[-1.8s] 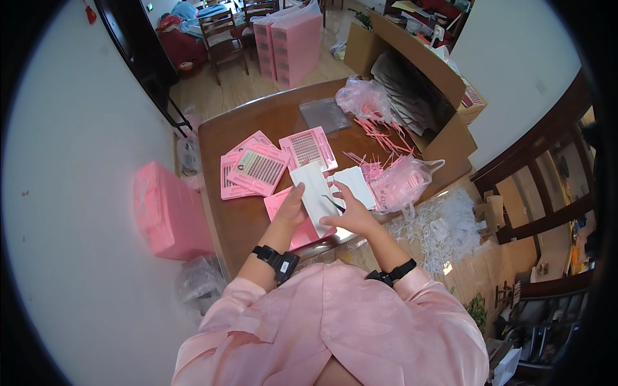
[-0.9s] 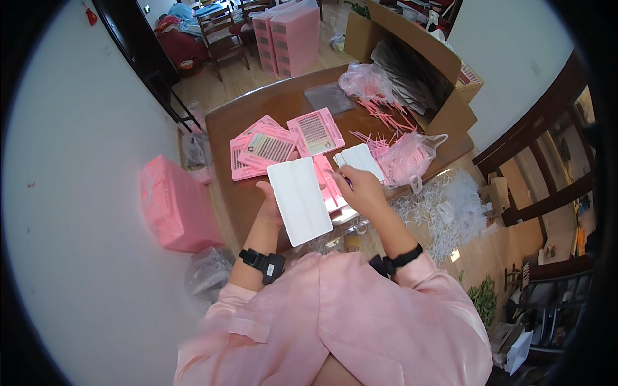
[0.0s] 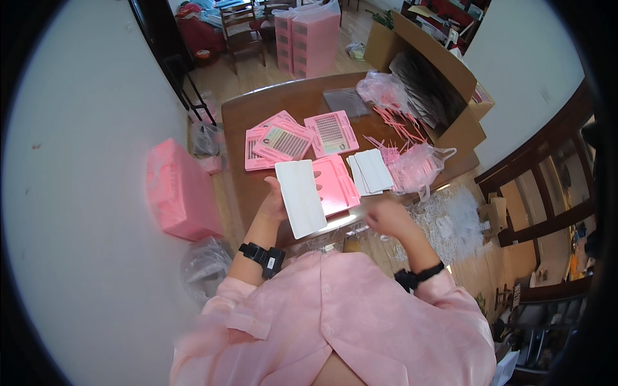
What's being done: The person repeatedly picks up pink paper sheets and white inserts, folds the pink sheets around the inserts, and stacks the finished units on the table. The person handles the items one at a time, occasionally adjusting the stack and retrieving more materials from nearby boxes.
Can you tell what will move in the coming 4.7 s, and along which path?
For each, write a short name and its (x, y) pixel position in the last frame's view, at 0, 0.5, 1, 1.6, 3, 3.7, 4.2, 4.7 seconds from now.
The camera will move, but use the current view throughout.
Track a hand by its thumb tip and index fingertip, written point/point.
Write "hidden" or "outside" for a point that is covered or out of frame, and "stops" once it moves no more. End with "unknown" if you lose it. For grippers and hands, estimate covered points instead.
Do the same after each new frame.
dark tweezers: (317, 184) (305, 193) (331, 177) (357, 162) (387, 167) (379, 181) (377, 177) (351, 179)
white-backed eyelash card: (301, 198) (314, 212) (292, 190) (321, 165) (297, 156) (274, 135) stops
white-backed eyelash card: (374, 170) (374, 170) (374, 170) (374, 170) (374, 170) (368, 170) (370, 163) (323, 180)
pink plastic lash tray: (329, 187) (329, 187) (329, 187) (329, 187) (301, 149) (274, 135) stops
left hand: (265, 177)/(303, 155) (284, 188)/(315, 173) (264, 156)/(270, 166) (294, 163)/(281, 174) (292, 184)/(287, 181) (318, 171)/(308, 154) (319, 170)/(309, 158) (297, 162)/(323, 151)
right hand: (364, 217)/(371, 215) (308, 195)/(308, 204) (390, 236)/(397, 232) (347, 162)/(347, 158) (380, 170)/(388, 167) (368, 190)/(390, 175) (366, 185)/(390, 164) (344, 187)/(351, 182)

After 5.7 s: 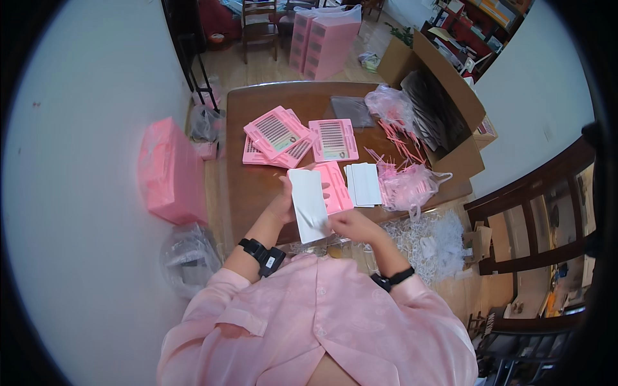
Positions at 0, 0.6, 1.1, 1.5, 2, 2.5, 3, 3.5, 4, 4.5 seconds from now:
dark tweezers: (325, 225) (336, 180) (320, 187) (311, 192) (324, 194) (338, 195) (340, 196) (346, 197) (335, 198) (329, 185)
white-backed eyelash card: (310, 205) (305, 205) (262, 182) (273, 192) (267, 184) (292, 176) (316, 194) (323, 192) (316, 195) (314, 197)
pink plastic lash tray: (329, 188) (329, 188) (329, 188) (329, 188) (329, 188) (329, 188) (329, 188) (323, 187) (317, 191) (317, 193)
left hand: (278, 177)/(316, 167) (268, 172)/(315, 160) (227, 163)/(262, 153) (231, 168)/(269, 152) (228, 175)/(262, 158) (256, 160)/(282, 151) (323, 158)/(298, 159) (314, 168)/(290, 166) (305, 201)/(281, 179) (299, 201)/(280, 181)
right hand: (327, 223)/(330, 228) (335, 180)/(339, 184) (366, 258)/(372, 251) (312, 194)/(319, 190) (379, 255)/(383, 249) (342, 196)/(345, 193) (335, 200)/(335, 201) (341, 201)/(344, 203) (334, 202)/(339, 204) (332, 186)/(334, 181)

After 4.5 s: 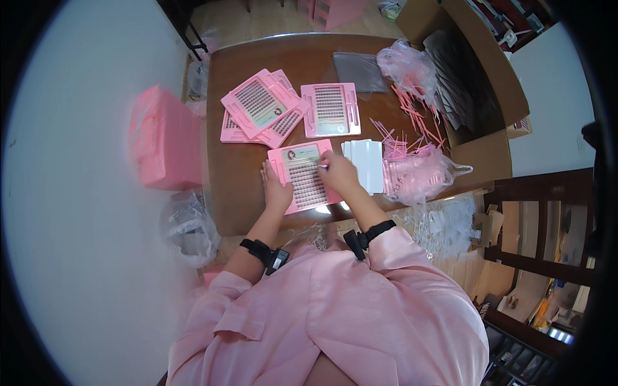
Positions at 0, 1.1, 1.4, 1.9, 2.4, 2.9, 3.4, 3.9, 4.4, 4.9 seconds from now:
dark tweezers: (321, 166) (401, 168) (392, 173) (353, 172) (324, 222) (324, 170) (311, 168) (314, 169) (318, 203) (318, 175)
white-backed eyelash card: (305, 177) (296, 154) (267, 95) (262, 98) stops
white-backed eyelash card: (366, 165) (378, 159) (365, 167) (314, 182) (296, 190) (286, 204) (272, 204) (274, 207) (262, 201) (281, 206)
pink plastic lash tray: (305, 177) (297, 154) (267, 95) (262, 98) stops
left hand: (287, 183)/(265, 159) (276, 161)/(263, 149) (260, 114)/(228, 109) (287, 144)/(324, 136) (262, 155)/(306, 148) (247, 163)/(298, 156) (225, 166)/(282, 151) (228, 169)/(284, 153) (218, 167)/(270, 154) (236, 165)/(286, 156)
right hand: (324, 168)/(328, 161) (391, 167)/(390, 170) (382, 171)/(381, 174) (342, 172)/(342, 175) (332, 224)/(338, 225) (325, 174)/(333, 180) (314, 173)/(323, 179) (316, 174)/(325, 179) (318, 217)/(328, 216) (303, 185)/(313, 177)

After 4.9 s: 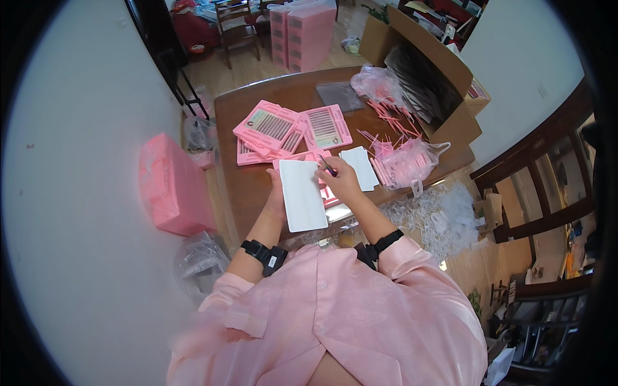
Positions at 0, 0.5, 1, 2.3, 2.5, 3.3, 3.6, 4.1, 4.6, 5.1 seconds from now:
dark tweezers: (328, 166) (321, 183) (313, 205) (290, 171) (286, 165) (289, 176) (290, 180) (317, 168) (368, 178) (360, 175)
white-backed eyelash card: (303, 195) (299, 198) (292, 194) (313, 165) (307, 179) (313, 195) (313, 196) (311, 185) (280, 126) (280, 126)
white-backed eyelash card: (361, 167) (361, 167) (361, 167) (361, 167) (361, 167) (361, 167) (361, 167) (361, 167) (357, 171) (345, 174)
pink plastic lash tray: (314, 160) (314, 160) (314, 160) (314, 160) (305, 132) (312, 167) (311, 178) (313, 177) (280, 126) (280, 126)
left hand: (262, 166)/(300, 158) (262, 171)/(302, 163) (256, 171)/(284, 166) (274, 187)/(265, 188) (285, 201)/(281, 197) (291, 205)/(285, 201) (292, 205)/(286, 202) (291, 195)/(286, 193) (275, 156)/(266, 156) (315, 168)/(309, 164)
right hand: (318, 176)/(324, 170) (324, 187)/(328, 193) (319, 205)/(327, 213) (322, 141)/(316, 142) (293, 157)/(291, 159) (295, 173)/(296, 172) (296, 174)/(296, 172) (319, 167)/(312, 163) (365, 182)/(373, 184) (356, 181)/(367, 183)

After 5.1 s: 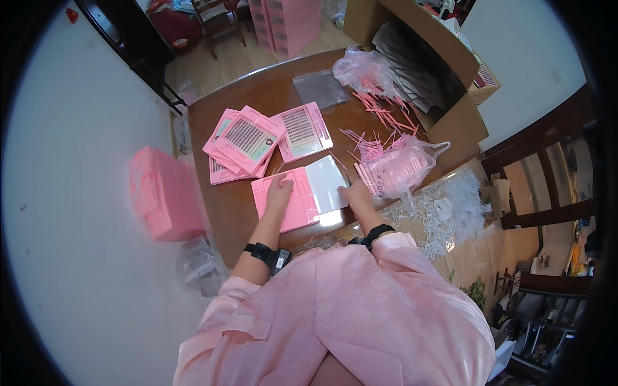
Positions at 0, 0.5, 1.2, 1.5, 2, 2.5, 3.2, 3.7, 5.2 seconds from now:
dark tweezers: (346, 180) (336, 184) (325, 176) (296, 191) (308, 194) (301, 204) (357, 234) (382, 228) (315, 229)
white-backed eyelash card: (326, 183) (317, 190) (264, 230) (263, 242) (248, 262) (258, 296) (373, 300) (372, 280) (288, 238)
left hand: (292, 181)/(286, 175) (296, 188)/(291, 183) (257, 175)/(292, 157) (256, 184)/(291, 168) (238, 190)/(276, 177) (242, 208)/(282, 189) (334, 231)/(342, 201) (298, 224)/(321, 193) (261, 199)/(279, 191)
right hand: (340, 188)/(354, 188) (330, 194)/(339, 190) (321, 184)/(324, 185) (303, 199)/(305, 202) (314, 203)/(317, 202) (305, 205)/(312, 205) (367, 239)/(366, 237) (388, 235)/(387, 232) (323, 237)/(327, 244)

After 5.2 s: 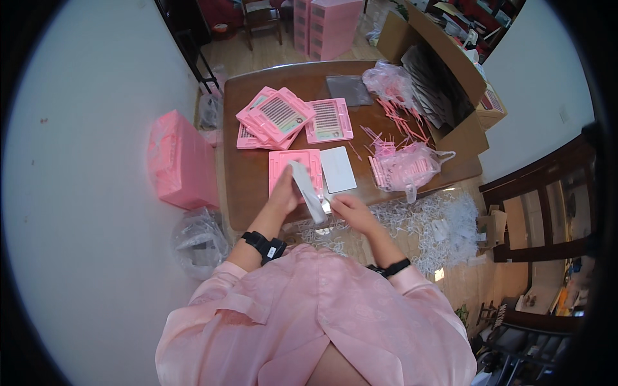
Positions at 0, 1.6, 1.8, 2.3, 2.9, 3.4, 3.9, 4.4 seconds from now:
dark tweezers: (327, 200) (315, 188) (311, 184) (366, 189) (358, 185) (364, 172) (364, 166) (356, 160)
white-backed eyelash card: (308, 191) (297, 176) (297, 176) (313, 179) (274, 118) (280, 115) stops
white-backed eyelash card: (338, 169) (338, 169) (338, 169) (338, 169) (336, 173) (341, 156) (334, 166) (314, 166)
pink plastic lash tray: (293, 172) (298, 178) (298, 178) (314, 181) (274, 118) (280, 115) stops
left hand: (285, 163)/(300, 162) (279, 182)/(276, 176) (279, 182)/(274, 179) (288, 179)/(297, 177) (257, 128)/(256, 130) (323, 132)/(344, 133) (319, 136)/(337, 136) (290, 137)/(319, 132)
right hand: (334, 208)/(335, 216) (315, 190)/(320, 190) (312, 187)/(315, 185) (359, 186)/(359, 188) (351, 190)/(356, 193) (356, 179)/(358, 182) (361, 165)/(362, 170) (358, 163)/(356, 167)

